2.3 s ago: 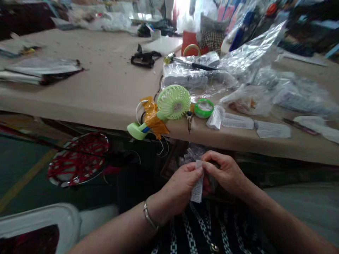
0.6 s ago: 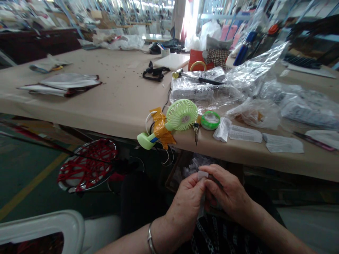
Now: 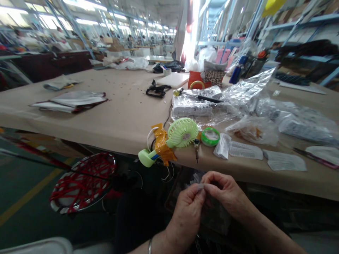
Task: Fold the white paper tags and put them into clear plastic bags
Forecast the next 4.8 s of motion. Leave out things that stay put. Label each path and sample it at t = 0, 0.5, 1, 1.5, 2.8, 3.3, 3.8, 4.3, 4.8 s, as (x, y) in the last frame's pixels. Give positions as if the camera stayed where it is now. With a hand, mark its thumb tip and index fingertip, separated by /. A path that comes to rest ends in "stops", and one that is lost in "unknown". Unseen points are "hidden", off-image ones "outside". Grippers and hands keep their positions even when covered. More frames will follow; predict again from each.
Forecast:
white paper tag bunch: (201, 188) (197, 170) (197, 167) (197, 166) hidden hidden hidden hidden hidden
white paper tag: hidden hidden hidden hidden (222, 181) (219, 191) (224, 193) (230, 195) (222, 196)
white paper tag: hidden hidden hidden hidden hidden hidden (243, 161) (233, 192) hidden
left hand: (206, 189)/(209, 202) (195, 169)/(197, 173) (195, 164)/(197, 169) (194, 162)/(197, 167) (225, 175)/(225, 176) (222, 180)/(222, 181) (226, 182)/(228, 184) (237, 185)/(234, 185) (227, 182)/(228, 184)
right hand: (203, 186)/(207, 191) (199, 168)/(200, 172) (200, 165)/(201, 169) (200, 163)/(201, 167) (234, 200)/(229, 199) (243, 166)/(241, 163) (244, 166)/(241, 163) (234, 202)/(230, 203) (259, 184)/(263, 169)

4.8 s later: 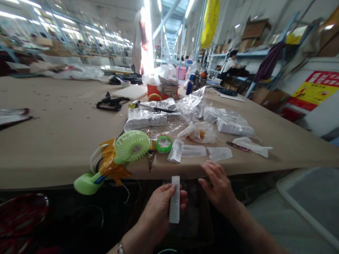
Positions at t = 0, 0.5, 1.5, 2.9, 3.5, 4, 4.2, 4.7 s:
white paper tag: (175, 200) (177, 202) (172, 204) (173, 227) (170, 234) (170, 239) (169, 241) (165, 232)
white paper tag: hidden (219, 158) (173, 200) hidden hidden hidden hidden hidden
left hand: (179, 186)/(180, 187) (179, 187)/(181, 190) (178, 191)/(177, 194) (181, 208)/(183, 221) (180, 215)/(181, 223) (181, 218)/(183, 227) (179, 219)/(181, 228) (172, 211)/(175, 224)
right hand: (201, 180)/(201, 166) (222, 166)/(220, 163) (176, 217)/(171, 219) (175, 209)/(169, 198) (180, 214)/(174, 203) (180, 217)/(173, 208) (179, 218)/(171, 211) (168, 208)/(171, 213)

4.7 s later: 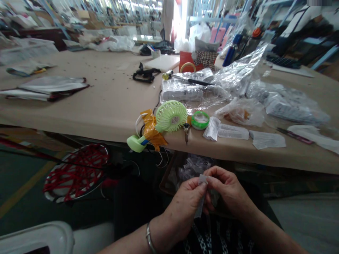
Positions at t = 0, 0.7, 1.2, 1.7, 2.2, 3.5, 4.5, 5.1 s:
white paper tag: (201, 195) (188, 155) (187, 151) (186, 150) (186, 148) hidden hidden hidden
white paper tag: hidden hidden hidden hidden hidden (216, 144) (210, 168) (212, 169)
left hand: (210, 181)/(211, 192) (185, 153)/(188, 158) (183, 149)/(186, 154) (183, 147)/(186, 153) (183, 146)/(185, 152) unknown
right hand: (205, 178)/(205, 183) (190, 152)/(190, 157) (189, 148)/(189, 152) (189, 146)/(189, 150) (188, 145)/(188, 149) (220, 156)/(216, 152) (226, 146)/(227, 136) (233, 145)/(232, 147)

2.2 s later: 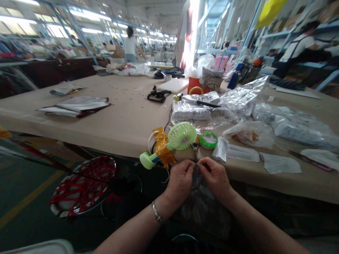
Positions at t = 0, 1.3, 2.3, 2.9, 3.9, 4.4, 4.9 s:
white paper tag: hidden (226, 165) (221, 191) (224, 193) (225, 204) (224, 201) (224, 200)
white paper tag: hidden hidden hidden (245, 159) (228, 195) hidden hidden
white paper tag: hidden hidden hidden hidden hidden (271, 168) (247, 186)
right hand: (199, 165)/(199, 169) (232, 179)/(226, 175) (237, 168)/(237, 157) (244, 168)/(243, 170) (236, 210)/(233, 210) (276, 179)/(272, 169) (256, 197)/(252, 195)

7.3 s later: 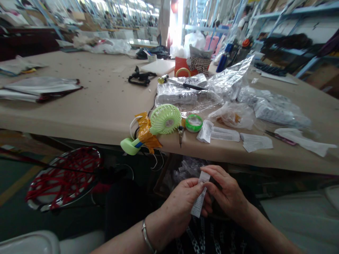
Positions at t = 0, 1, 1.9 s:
white paper tag: (200, 195) (181, 160) (180, 153)
left hand: (209, 182)/(210, 191) (180, 161)/(183, 163) (177, 150)/(180, 155)
right hand: (208, 182)/(202, 171) (184, 158)/(186, 163) (183, 149)/(183, 153)

